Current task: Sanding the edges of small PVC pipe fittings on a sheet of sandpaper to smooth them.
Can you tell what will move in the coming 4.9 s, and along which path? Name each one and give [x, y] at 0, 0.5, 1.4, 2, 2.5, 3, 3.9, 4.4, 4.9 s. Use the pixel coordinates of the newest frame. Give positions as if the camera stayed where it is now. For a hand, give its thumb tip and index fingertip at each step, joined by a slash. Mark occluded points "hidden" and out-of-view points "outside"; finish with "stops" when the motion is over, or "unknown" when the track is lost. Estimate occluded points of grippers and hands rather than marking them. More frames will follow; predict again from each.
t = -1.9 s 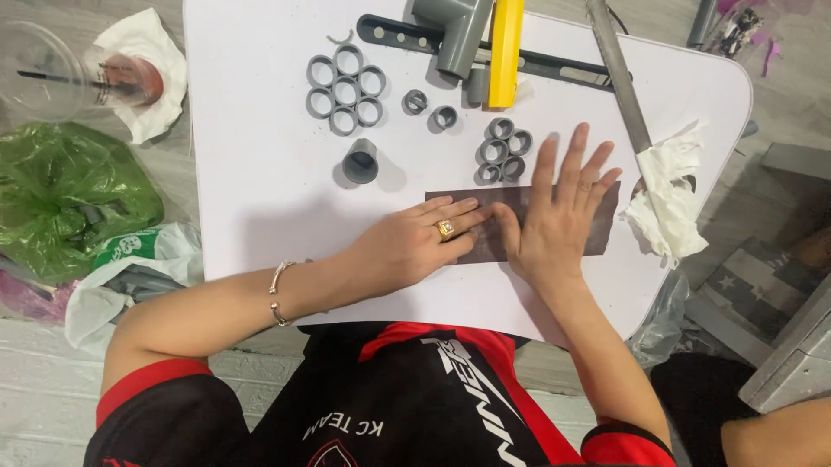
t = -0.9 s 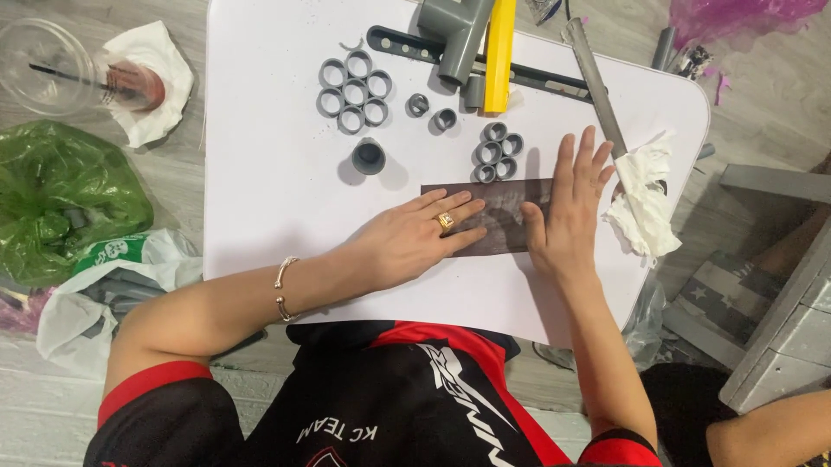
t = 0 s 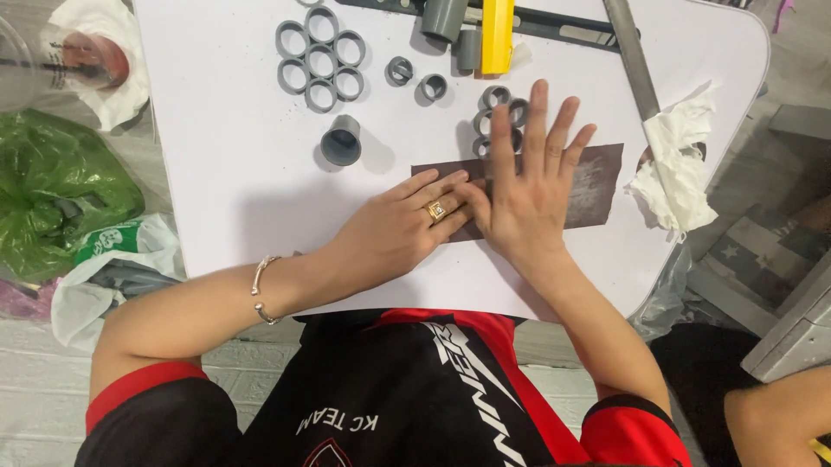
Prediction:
left hand: [444, 223]/[476, 203] [450, 230]/[486, 195] [466, 243]/[476, 214] [470, 242]/[475, 215] [472, 245]/[475, 219] [474, 246]/[489, 219] [468, 229]/[471, 218] [461, 227]/[481, 211] [455, 225]/[495, 211]
right hand: [458, 187]/[505, 106] [567, 154]/[635, 78] [469, 175]/[512, 99] [475, 168]/[517, 93] [477, 169]/[517, 94] [478, 171]/[517, 96] [462, 176]/[519, 97] [475, 165]/[541, 91] [510, 160]/[589, 92]

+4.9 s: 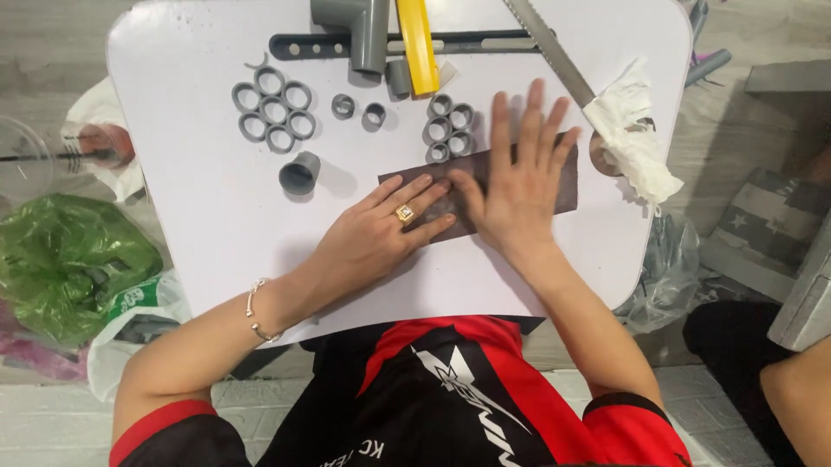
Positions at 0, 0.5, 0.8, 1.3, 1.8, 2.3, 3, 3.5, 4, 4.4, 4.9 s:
left hand: [417, 237]/[450, 219] [421, 224]/[443, 214] [422, 231]/[444, 217] [418, 236]/[447, 216] [416, 240]/[437, 210] [423, 244]/[442, 202] [412, 243]/[448, 215] [410, 236]/[432, 214] [413, 245]/[444, 212] [415, 242]/[444, 212] [408, 232]/[426, 217]
right hand: [451, 169]/[507, 96] [423, 191]/[467, 101] [421, 167]/[459, 99] [491, 147]/[539, 83] [412, 185]/[449, 105] [438, 167]/[484, 98] [484, 172]/[535, 87] [409, 199]/[430, 118] [455, 169]/[493, 97] [488, 171]/[529, 88] [404, 184]/[431, 113]

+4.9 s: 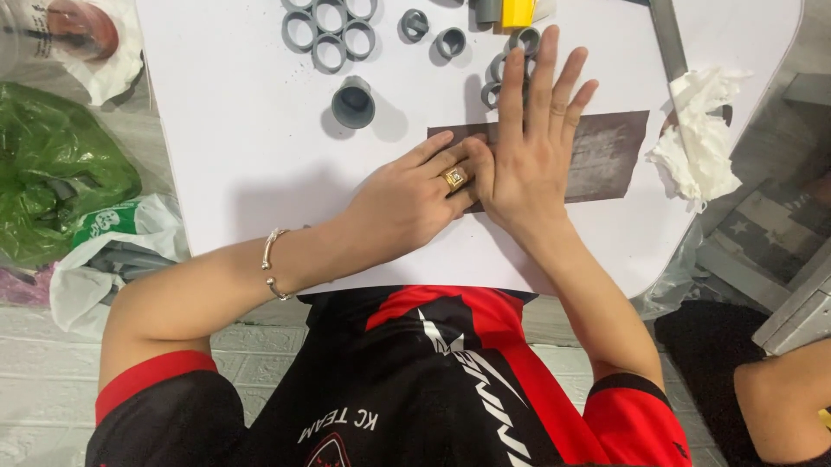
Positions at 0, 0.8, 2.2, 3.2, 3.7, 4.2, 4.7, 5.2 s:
left hand: [464, 191]/[484, 177] [464, 203]/[501, 176] [457, 207]/[502, 177] [469, 214]/[486, 184] [470, 217]/[483, 186] [469, 218]/[499, 176] [473, 219]/[488, 185] [479, 230]/[494, 192]
right hand: [472, 135]/[521, 55] [568, 130]/[655, 56] [580, 107]/[663, 52] [474, 134]/[550, 48] [467, 133]/[534, 44] [559, 106]/[635, 36] [491, 125]/[554, 37] [493, 125]/[544, 45]

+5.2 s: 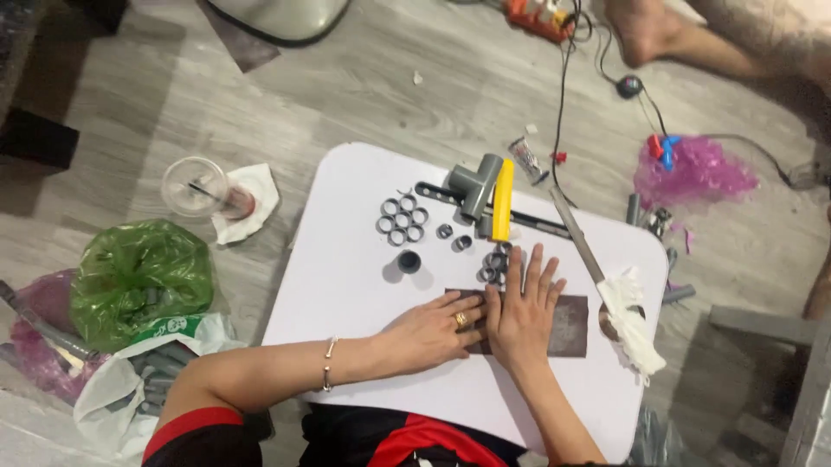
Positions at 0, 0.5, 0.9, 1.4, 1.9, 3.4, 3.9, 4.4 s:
left hand: [474, 356]/[485, 333] [469, 356]/[494, 328] [471, 353]/[495, 327] [476, 351]/[492, 329] [465, 351]/[491, 325] [462, 353]/[488, 325] [464, 344]/[491, 322] [462, 343]/[491, 320]
right hand: [486, 289]/[514, 250] [538, 293]/[573, 258] [499, 294]/[534, 253] [471, 295]/[507, 250] [539, 296]/[583, 260] [493, 292]/[531, 249] [590, 309]/[582, 291] [514, 353]/[528, 324]

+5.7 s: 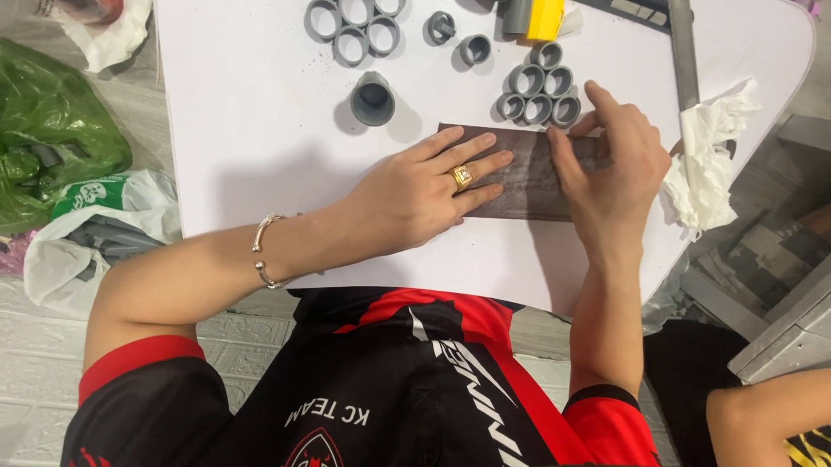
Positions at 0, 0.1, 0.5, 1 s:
left hand: [472, 199]/[501, 187] [472, 197]/[501, 186] [472, 204]/[503, 184] [504, 185]/[521, 156]

